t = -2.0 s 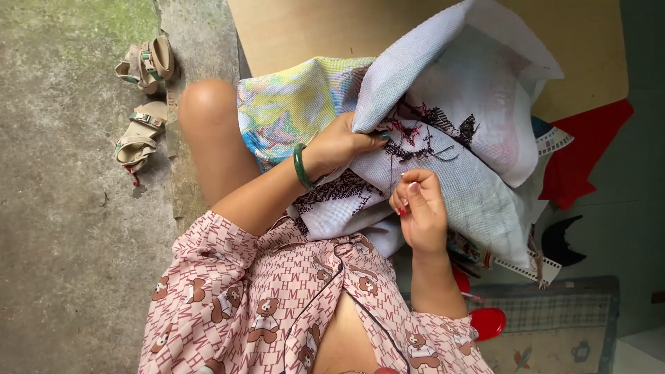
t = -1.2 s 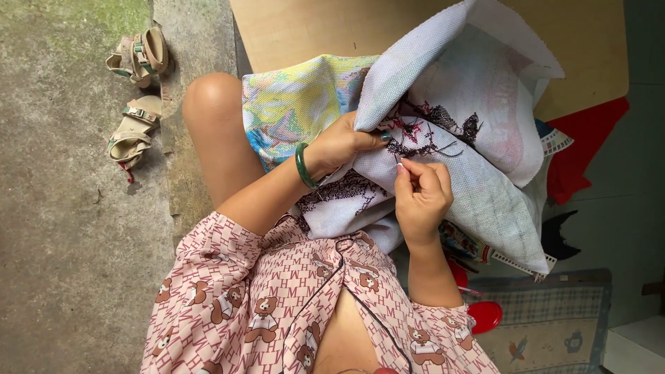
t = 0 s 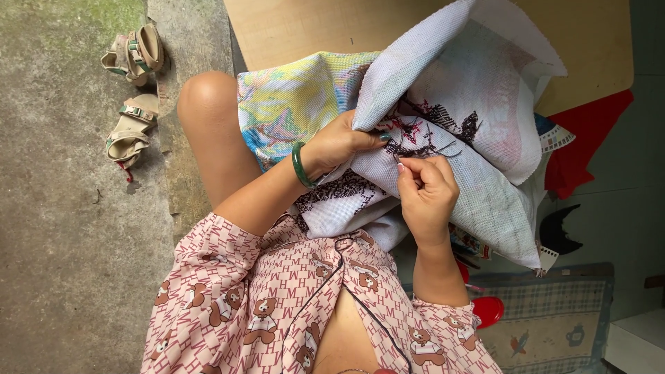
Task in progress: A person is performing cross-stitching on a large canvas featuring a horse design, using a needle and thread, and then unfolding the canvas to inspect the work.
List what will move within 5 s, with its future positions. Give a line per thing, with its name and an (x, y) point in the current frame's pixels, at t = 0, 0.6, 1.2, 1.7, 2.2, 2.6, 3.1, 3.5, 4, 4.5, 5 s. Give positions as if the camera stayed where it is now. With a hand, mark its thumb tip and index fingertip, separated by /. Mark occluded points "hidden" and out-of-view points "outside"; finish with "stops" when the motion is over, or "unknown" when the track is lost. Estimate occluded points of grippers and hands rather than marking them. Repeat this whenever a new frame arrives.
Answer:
right hand: (402, 165)/(400, 160) (403, 165)/(401, 160) (401, 164)/(398, 160) (401, 159)/(398, 159) (398, 156)/(397, 159) (399, 159)/(395, 158) (399, 160)/(394, 159) (395, 156)/(391, 159) (394, 151)/(394, 158) stops

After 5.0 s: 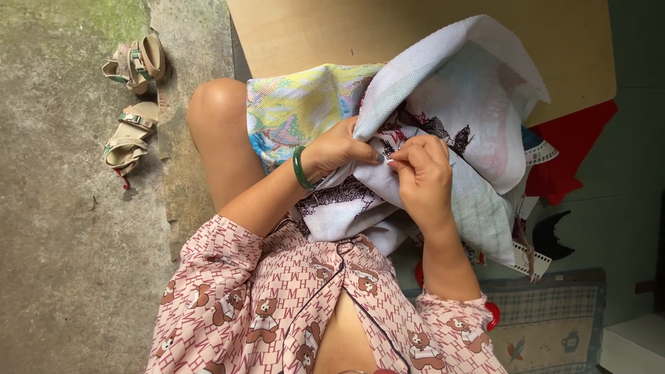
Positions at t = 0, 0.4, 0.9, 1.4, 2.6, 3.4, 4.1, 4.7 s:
cross-stitch canvas with horse design: (407, 143) (406, 146) (405, 154) (390, 139) (378, 142) stops
sewing needle with dark thread: (388, 159) (394, 129) (374, 79) (411, 71) (443, 147) (444, 131) (512, 130) (517, 135)
purple thread snips: hidden hidden hidden hidden (453, 297) (509, 311) (443, 185) (443, 185)
left hand: (379, 160)/(383, 133) (380, 159)/(382, 131) (381, 174)/(391, 137) (384, 130)/(392, 50) (436, 140)/(432, 143) (435, 129)/(438, 131) (485, 141)/(489, 141) (490, 143)/(493, 144)
right hand: (389, 157)/(390, 159) (405, 115)/(400, 127) (380, 71)/(381, 80) (414, 90)/(420, 66) (478, 309)/(477, 315) (494, 305)/(503, 307) (421, 184)/(438, 178) (414, 180)/(427, 170)

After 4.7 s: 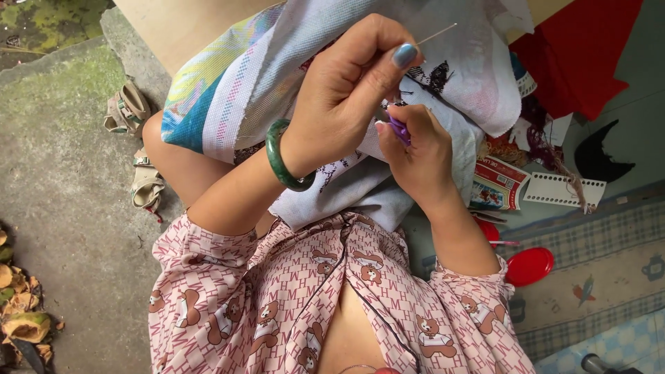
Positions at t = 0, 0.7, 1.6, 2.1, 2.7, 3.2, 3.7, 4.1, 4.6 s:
sewing needle with dark thread: (436, 34) (439, 132) (376, 147) (412, 161) (407, 192) (400, 178) (398, 165) (401, 163) (408, 159)
purple thread snips: (398, 126) (442, 194) (521, 277) (517, 279) (511, 281) stops
left hand: (404, 59)/(413, 58) (426, 121)/(425, 120) (367, 140)/(366, 141) (406, 167)/(409, 167) (409, 203)/(404, 208) (383, 187)/(386, 195) (379, 181)/(382, 183) (383, 186)/(379, 185) (386, 187)/(381, 186)
right hand: (382, 128)/(390, 112) (418, 190)/(447, 179) (515, 286)/(518, 280) (534, 244)/(531, 249) (408, 194)/(404, 195) (447, 148)/(440, 152) (466, 91)/(453, 100) (483, 94)/(470, 99) (496, 92)/(479, 101)

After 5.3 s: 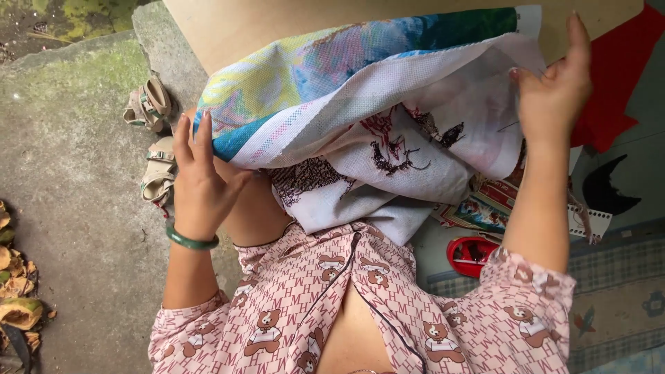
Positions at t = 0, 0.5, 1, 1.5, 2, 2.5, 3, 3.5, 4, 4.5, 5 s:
cross-stitch canvas with horse design: (374, 116) (375, 78) (307, 120) (326, 128) (332, 129) (314, 119) (316, 133) (323, 129) (331, 122) (323, 122) (304, 112)
right hand: (518, 76)/(574, 20) (546, 28)/(540, 23) (522, 222)/(517, 215) (422, 241)/(419, 231) (334, 198)/(340, 167) (326, 220)/(323, 194) (374, 181)/(379, 193) (392, 171)/(415, 151) (383, 178)/(419, 145) (435, 136)/(445, 127) (357, 37)/(370, 35)

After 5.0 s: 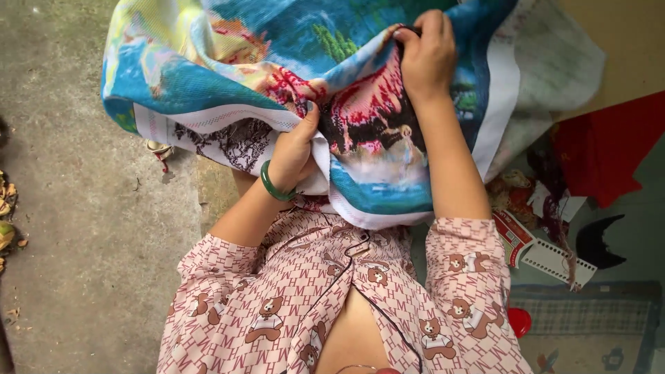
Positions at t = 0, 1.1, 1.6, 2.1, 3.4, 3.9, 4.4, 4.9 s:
cross-stitch canvas with horse design: (327, 93) (320, 103) (320, 102) (323, 109) (352, 110) (351, 111) (355, 108) (354, 105)
left hand: (311, 108)/(325, 104) (303, 125)/(301, 110) (304, 127)/(304, 112) (293, 158)/(307, 145) (322, 174)/(322, 150) (272, 199)/(271, 171) (253, 206)/(246, 181) (252, 208)/(246, 181)
right hand: (404, 29)/(418, 29) (416, 180)/(469, 146) (499, 174)/(510, 159) (464, 199)/(468, 197) (377, 151)/(390, 120) (387, 124)/(401, 83) (392, 94)/(404, 62) (392, 95)/(405, 63)

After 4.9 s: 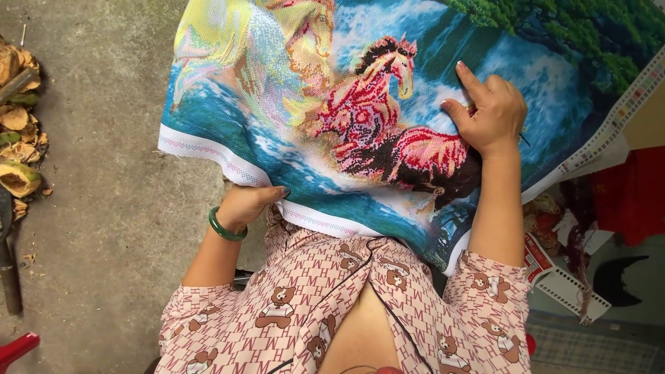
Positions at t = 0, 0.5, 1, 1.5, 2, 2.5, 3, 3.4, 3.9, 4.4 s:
cross-stitch canvas with horse design: (400, 104) (405, 104) (405, 105) (406, 106) (406, 106) (406, 106) (408, 99) (397, 89) (387, 98) (384, 103)
left hand: (280, 192)/(277, 163) (283, 200)/(280, 173) (283, 202)/(282, 173) (283, 202)/(283, 172) (284, 202)/(282, 172) (283, 203)/(283, 174) (261, 184)/(257, 163) (249, 150)/(242, 130) (252, 147)/(243, 121) (250, 149)/(245, 132)
right hand: (439, 99)/(460, 68) (439, 107)/(453, 71) (440, 108)/(454, 71) (441, 108)/(455, 72) (440, 108)/(455, 72) (439, 107)/(455, 72) (435, 97)/(458, 69) (434, 79)/(459, 51) (534, 129)/(567, 109) (559, 236)/(571, 231)

